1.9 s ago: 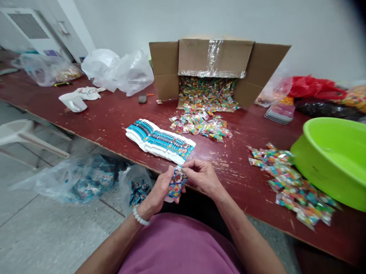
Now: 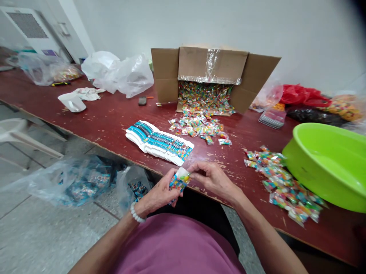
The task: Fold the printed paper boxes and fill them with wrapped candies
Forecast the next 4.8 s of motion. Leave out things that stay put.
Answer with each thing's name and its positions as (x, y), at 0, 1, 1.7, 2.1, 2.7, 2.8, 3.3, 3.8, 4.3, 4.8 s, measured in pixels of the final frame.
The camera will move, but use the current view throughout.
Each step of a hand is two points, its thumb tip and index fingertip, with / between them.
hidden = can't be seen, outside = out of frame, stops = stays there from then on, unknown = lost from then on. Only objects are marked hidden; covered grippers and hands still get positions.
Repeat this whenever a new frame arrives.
blue printed paper box: (178, 185) (174, 192) (170, 192) (168, 191) (168, 186) (168, 186) (168, 189) (168, 187) (167, 189) (168, 190)
left hand: (181, 192)/(185, 181) (178, 175)/(184, 177) (169, 168)/(186, 174) (169, 168)/(181, 180) (163, 165)/(173, 163) (163, 165)/(173, 164) (166, 173)/(174, 166) (166, 168)/(177, 172) stops
right hand: (190, 176)/(186, 176) (178, 178)/(179, 177) (174, 178)/(177, 181) (173, 177)/(172, 177) (172, 179)/(175, 175) (174, 178)/(175, 174) (174, 181)/(177, 176) (174, 181)/(175, 176) (174, 178)/(172, 176) (171, 180)/(172, 181)

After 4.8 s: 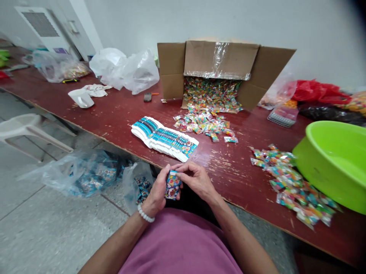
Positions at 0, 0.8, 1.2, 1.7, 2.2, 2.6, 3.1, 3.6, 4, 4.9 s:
blue printed paper box: (173, 185) (170, 189) (151, 172) hidden hidden hidden hidden hidden hidden hidden
blue printed paper box: hidden hidden hidden (187, 149) (187, 149) (193, 149) (186, 176) (183, 165) (184, 168) (183, 187)
left hand: (171, 164)/(183, 165) (172, 169)/(179, 167) (150, 153)/(160, 154) (148, 168)/(147, 160) (189, 155)/(179, 147) (190, 154)/(182, 142) (195, 188)/(199, 181) (193, 174)/(191, 170) (186, 172)/(178, 154) (186, 175)/(182, 163)
right hand: (176, 174)/(176, 175) (168, 190)/(172, 177) (149, 184)/(147, 158) (206, 155)/(208, 147) (194, 145)/(198, 141) (201, 141)/(204, 142) (193, 158)/(191, 153) (189, 163)/(191, 171) (191, 162)/(191, 154) (190, 169)/(189, 169)

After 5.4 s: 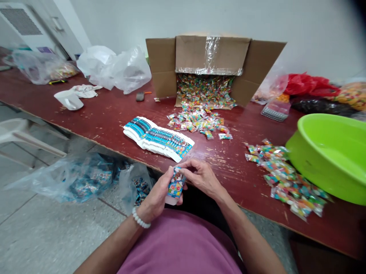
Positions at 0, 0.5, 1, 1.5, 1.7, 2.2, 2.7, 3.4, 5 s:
blue printed paper box: (176, 186) (174, 185) (172, 191) (147, 207) (157, 185) (173, 184) (170, 189) (169, 191) hidden
colorful wrapped candy: (225, 136) (225, 136) (225, 136) (220, 136) (206, 146) (182, 170) hidden hidden hidden
left hand: (174, 167)/(186, 176) (174, 169)/(184, 172) (179, 186)/(180, 183) (145, 211)/(148, 204) (161, 189)/(165, 181) (174, 195)/(180, 180) (169, 171)/(181, 179) (165, 167)/(182, 176) (127, 174)/(130, 175)
right hand: (180, 170)/(178, 170) (179, 169)/(179, 172) (213, 140)/(210, 138) (226, 131)/(227, 137) (211, 145)/(212, 147) (189, 167)/(187, 168) (181, 172)/(180, 166) (172, 177)/(170, 179) (188, 145)/(192, 143)

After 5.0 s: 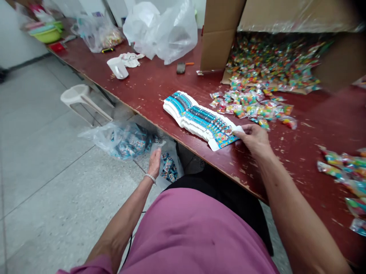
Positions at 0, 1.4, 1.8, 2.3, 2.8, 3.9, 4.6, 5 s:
blue printed paper box: (225, 139) (218, 161) (218, 169) (216, 173) (212, 174) (183, 184) (216, 171) (213, 173)
colorful wrapped candy: (264, 124) (264, 124) (264, 124) (264, 124) (264, 124) (276, 122) (226, 163) hidden
left hand: (163, 147)/(164, 148) (223, 165)/(213, 152) (217, 163)/(212, 151) (218, 161)/(209, 151) (210, 150)/(219, 160) (181, 181)/(181, 175) (220, 174)/(220, 165) (216, 159)/(220, 162)
right hand: (235, 130)/(240, 130) (222, 154)/(223, 148) (224, 154)/(219, 154) (225, 158)/(222, 159) (217, 159)/(215, 159) (276, 126)/(269, 123) (227, 159)/(222, 160) (219, 160)/(215, 163)

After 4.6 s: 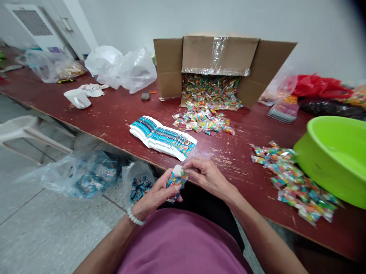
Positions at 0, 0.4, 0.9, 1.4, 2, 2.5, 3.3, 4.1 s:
blue printed paper box: (176, 183) (173, 186) (172, 187) (171, 186) (167, 188) (169, 187) hidden hidden
blue printed paper box: hidden hidden hidden hidden hidden (184, 150) (186, 148) (165, 180)
left hand: (181, 185)/(183, 177) (176, 172)/(183, 174) (171, 168)/(179, 174) (171, 168)/(179, 171) (165, 166)/(176, 165) (166, 163)/(182, 170) (146, 173)/(147, 172) (176, 183)/(185, 188)
right hand: (185, 170)/(182, 172) (179, 172)/(177, 176) (174, 170)/(175, 172) (173, 173)/(175, 172) (172, 175)/(171, 176) (171, 175)/(172, 176) (187, 148)/(194, 139) (175, 158)/(178, 154)

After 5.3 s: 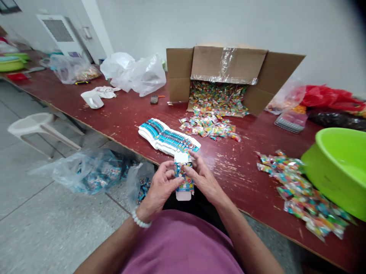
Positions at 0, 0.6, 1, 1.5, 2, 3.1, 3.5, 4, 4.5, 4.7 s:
blue printed paper box: (184, 176) (180, 185) (179, 189) (179, 185) (177, 188) (176, 183) (175, 185) (171, 186) (172, 191) (171, 192)
colorful wrapped candy: (235, 137) (235, 137) (235, 137) (235, 137) (235, 137) (185, 175) (181, 177) hidden hidden hidden
left hand: (185, 177)/(178, 165) (183, 176)/(181, 173) (178, 170)/(184, 176) (176, 167)/(189, 186) (181, 180)/(181, 177) (182, 190)/(185, 181) (184, 191)/(185, 179) (172, 170)/(182, 177) (171, 168)/(182, 171) (173, 169)/(184, 171)
right hand: (184, 167)/(186, 156) (187, 171)/(187, 167) (185, 173)/(185, 174) (182, 172)/(183, 172) (215, 145)/(212, 144) (186, 173)/(185, 176) (185, 172)/(184, 161) (183, 170)/(185, 161) (178, 177)/(176, 181) (175, 181)/(176, 183)

